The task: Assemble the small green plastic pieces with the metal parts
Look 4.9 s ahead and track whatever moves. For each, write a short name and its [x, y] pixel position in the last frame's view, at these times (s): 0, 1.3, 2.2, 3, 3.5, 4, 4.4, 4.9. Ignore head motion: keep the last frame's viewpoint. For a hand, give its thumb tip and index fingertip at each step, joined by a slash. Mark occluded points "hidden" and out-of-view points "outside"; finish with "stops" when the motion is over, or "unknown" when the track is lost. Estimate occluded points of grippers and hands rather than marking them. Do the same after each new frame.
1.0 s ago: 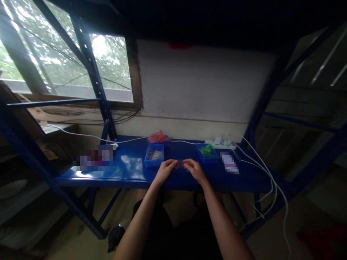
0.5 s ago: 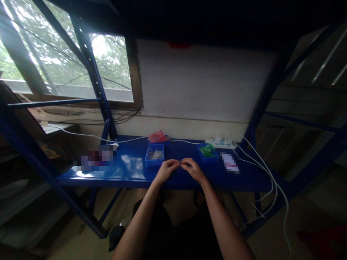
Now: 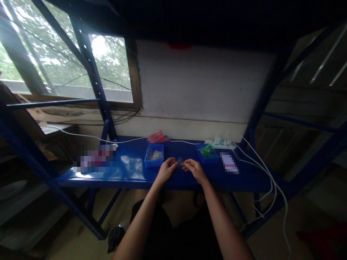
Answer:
blue plastic bin: [208, 157] [208, 157] [192, 149] [182, 148] [201, 143] [206, 151] stops
bunch of green packets: [207, 150] [207, 150] [184, 154] [177, 161] [182, 162] [182, 159] [182, 159] [179, 158]
left hand: [178, 162]/[177, 161] [166, 159]/[167, 156] [183, 170]/[177, 155] [181, 172]/[176, 157] [177, 172]/[175, 159] [183, 174]/[181, 161] [181, 170]/[179, 161] [149, 165]/[144, 159]
right hand: [184, 163]/[183, 164] [197, 159]/[195, 158] [194, 151]/[192, 149] [190, 165]/[182, 159] [205, 149]/[209, 143] [208, 158]/[214, 154] [210, 160]/[216, 155] [177, 172]/[181, 158]

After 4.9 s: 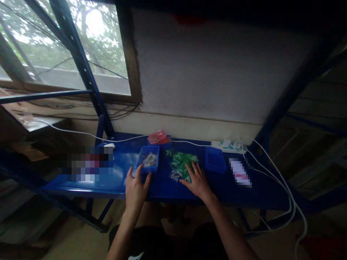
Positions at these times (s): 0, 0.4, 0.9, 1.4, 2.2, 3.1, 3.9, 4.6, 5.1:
blue plastic bin: [149, 159] [153, 162] [174, 148] [165, 144] [142, 160] stops
blue plastic bin: [161, 144] [161, 144] [161, 144] [161, 144] [161, 144] [162, 143] [177, 137] [177, 134] [165, 139]
bunch of green packets: [183, 164] [182, 165] [186, 166] [185, 167] [189, 174] [189, 173] [198, 179] stops
bunch of clear bags of metal parts: [150, 160] [153, 164] [163, 165] [180, 168] stops
bunch of red packets: [158, 137] [158, 137] [158, 137] [158, 137] [158, 137] [159, 136] [177, 141] [178, 155] [178, 159]
left hand: [149, 173]/[143, 165] [156, 172]/[151, 169] [172, 165]/[180, 163] [158, 163]/[165, 160] [131, 169]/[131, 165] [152, 142]/[149, 144] [169, 141]/[163, 142] [168, 145]/[163, 144] [159, 134]/[155, 136]
right hand: [180, 180]/[185, 163] [179, 178]/[184, 163] [178, 177]/[189, 161] [179, 179]/[187, 160] [182, 153]/[186, 146] [175, 161]/[177, 155] [179, 155]/[190, 140] [174, 170]/[176, 152] [177, 162]/[179, 155]

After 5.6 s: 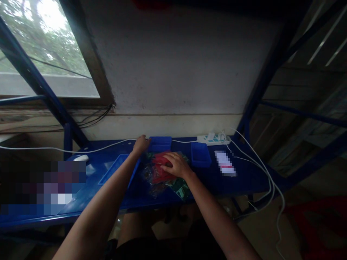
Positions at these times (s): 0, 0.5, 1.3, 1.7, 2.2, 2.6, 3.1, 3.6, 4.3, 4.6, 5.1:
bunch of green packets: [179, 185] [179, 185] [175, 170] [176, 166] stops
bunch of clear bags of metal parts: [152, 178] [152, 178] [146, 171] [143, 171] stops
bunch of red packets: [162, 167] [164, 164] [165, 158] stops
small green packet: hidden hidden hidden hidden hidden [177, 169] [170, 173] [171, 173] [170, 174] [168, 176] [173, 172]
right hand: [161, 167]/[161, 157] [171, 160]/[168, 152] [183, 173]/[179, 170] [181, 175]/[176, 172] [181, 172]/[176, 169] [181, 168]/[179, 168] [172, 178]/[175, 181] [174, 176]/[176, 179] [174, 177]/[173, 176] [171, 179]/[173, 179] [174, 177]/[173, 178]

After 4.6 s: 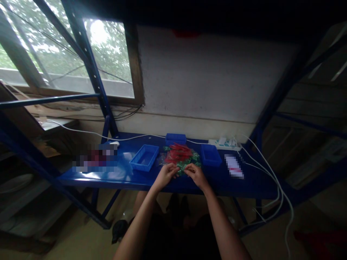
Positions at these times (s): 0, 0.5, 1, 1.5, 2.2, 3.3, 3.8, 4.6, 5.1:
small green packet: [181, 168] [185, 165] [184, 165] [183, 166] [183, 166] [205, 150] [210, 154] stops
small green packet: hidden hidden hidden hidden hidden hidden [194, 166] [182, 165] [184, 167]
right hand: [184, 169]/[185, 170] [186, 168]/[186, 169] [187, 168]/[187, 169] [187, 167]/[187, 165] [186, 166]/[185, 167] [196, 161]/[197, 154] [194, 167]/[191, 163] [187, 164]/[187, 162] [181, 169]/[183, 169]

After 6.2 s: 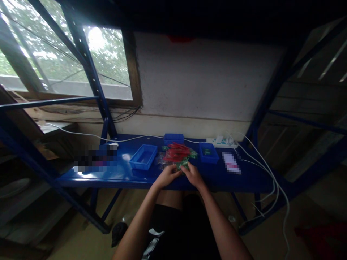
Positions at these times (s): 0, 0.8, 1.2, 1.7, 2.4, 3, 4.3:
small green packet: [182, 165] [182, 165] [182, 168] [183, 165] [182, 165] [182, 164] [195, 152]
left hand: [183, 171]/[183, 170] [183, 171]/[181, 168] [182, 173]/[179, 169] [181, 166]/[177, 172] [180, 166]/[175, 172] [177, 164]/[179, 164] [176, 163]/[176, 164]
right hand: [181, 166]/[182, 169] [182, 166]/[182, 170] [184, 165]/[183, 165] [187, 164]/[187, 165] [186, 166]/[186, 164] [188, 163]/[186, 164] [195, 161]/[194, 154]

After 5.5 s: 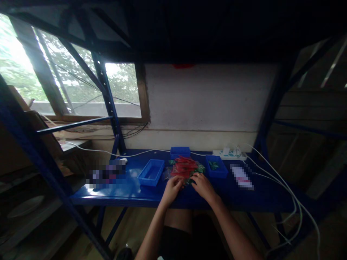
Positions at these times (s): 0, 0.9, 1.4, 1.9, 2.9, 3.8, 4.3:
left hand: [184, 179]/[186, 181] [188, 180]/[186, 177] [188, 180]/[185, 186] [189, 182]/[185, 172] [190, 183]/[186, 185] stops
right hand: [193, 182]/[188, 179] [195, 177]/[196, 180] [191, 181]/[192, 177] [191, 181]/[195, 185] [193, 178]/[191, 173] stops

